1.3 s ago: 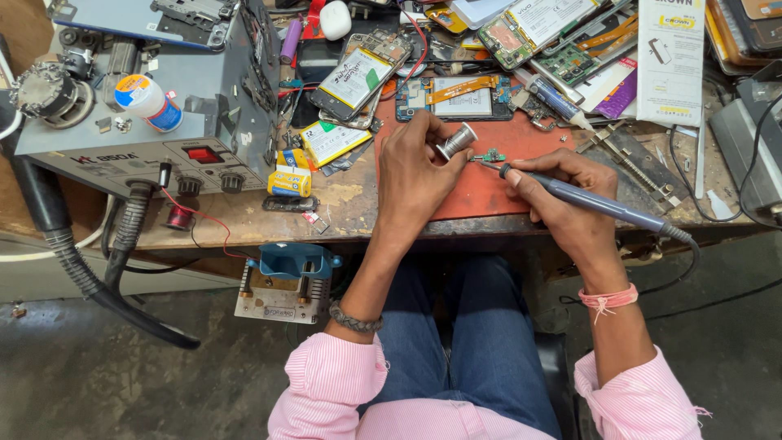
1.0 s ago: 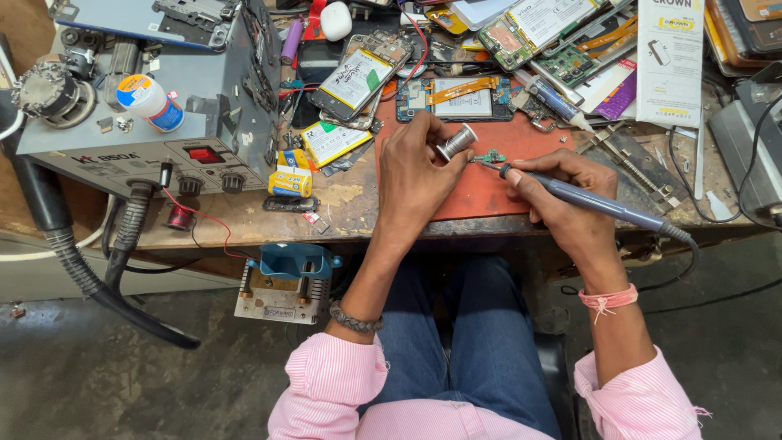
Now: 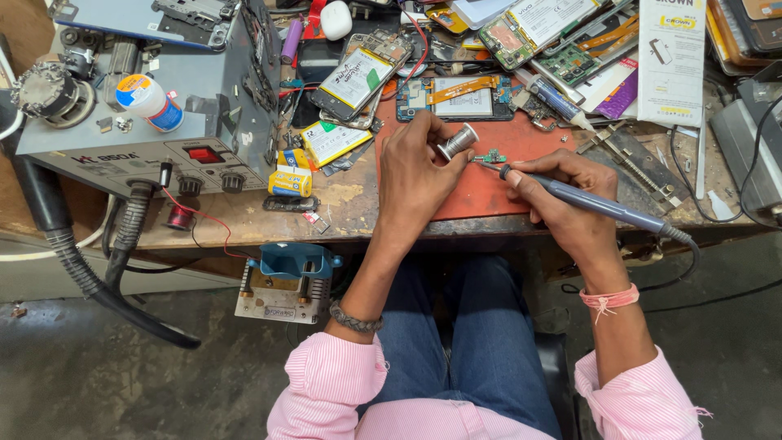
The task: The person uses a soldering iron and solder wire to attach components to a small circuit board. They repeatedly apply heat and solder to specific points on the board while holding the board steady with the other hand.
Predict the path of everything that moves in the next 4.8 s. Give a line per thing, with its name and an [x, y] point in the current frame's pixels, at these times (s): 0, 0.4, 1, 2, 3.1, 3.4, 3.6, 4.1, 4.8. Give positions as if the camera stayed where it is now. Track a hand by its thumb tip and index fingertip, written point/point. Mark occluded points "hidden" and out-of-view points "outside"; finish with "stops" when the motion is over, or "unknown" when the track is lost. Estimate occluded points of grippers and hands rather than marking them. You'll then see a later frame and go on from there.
blue-handled soldering iron: [584, 199] [586, 198] [588, 197] [625, 204] hidden hidden [691, 234] [577, 123] [602, 123]
silver solder wire spool: [457, 142] [457, 142] [456, 141] [455, 134] [454, 135] [449, 133] [452, 125] [448, 125] [444, 126]
flux syringe with blue label: [555, 99] [555, 99] [555, 99] [555, 99] [555, 99] [555, 99] [555, 99] [555, 99] [583, 82]
left hand: [472, 150]/[442, 140] [472, 148]/[443, 138] [472, 149]/[442, 138] [472, 142]/[446, 133] [470, 143]/[444, 128] [462, 139]/[444, 124] [466, 142]/[456, 124] [458, 136]/[445, 115] [458, 129]/[443, 113]
right hand: [514, 174]/[516, 167] [515, 171]/[517, 165] [517, 173]/[519, 168] [575, 161]/[583, 144] [753, 148]/[762, 141] outside [654, 154]/[664, 131] [585, 106]/[571, 74] [601, 104]/[600, 66]

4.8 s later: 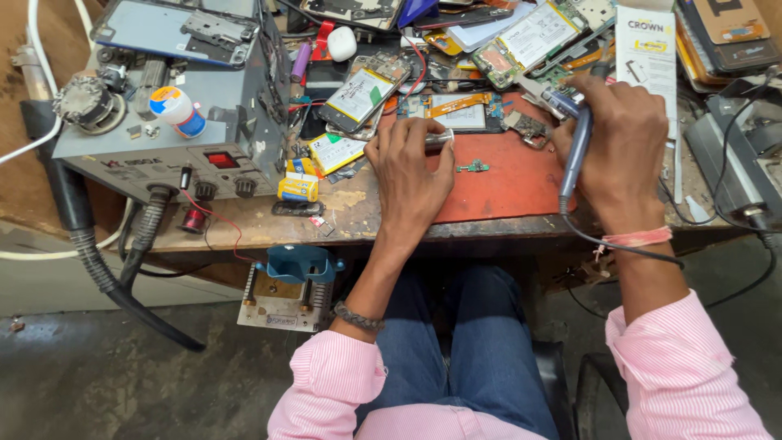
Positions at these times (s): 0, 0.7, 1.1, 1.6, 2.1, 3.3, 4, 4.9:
blue-handled soldering iron: [579, 141] [554, 188] [548, 189] [553, 182] [536, 180] [591, 170] stops
flux syringe with blue label: [558, 101] [493, 137] [488, 136] [457, 117] [433, 115] [439, 121] [443, 119] [449, 116]
left hand: [451, 145]/[437, 130] [485, 148]/[432, 77] [493, 142]/[454, 78] [454, 111]/[411, 57] [422, 104]/[373, 66] [438, 107]/[396, 59] [443, 109]/[406, 60] [445, 107]/[405, 60]
right hand: [578, 124]/[575, 91] [499, 158]/[518, 120] [497, 163]/[513, 122] [507, 157]/[516, 119] [486, 171]/[495, 127] [555, 133]/[535, 128] [549, 137]/[528, 132] [549, 137]/[528, 133]

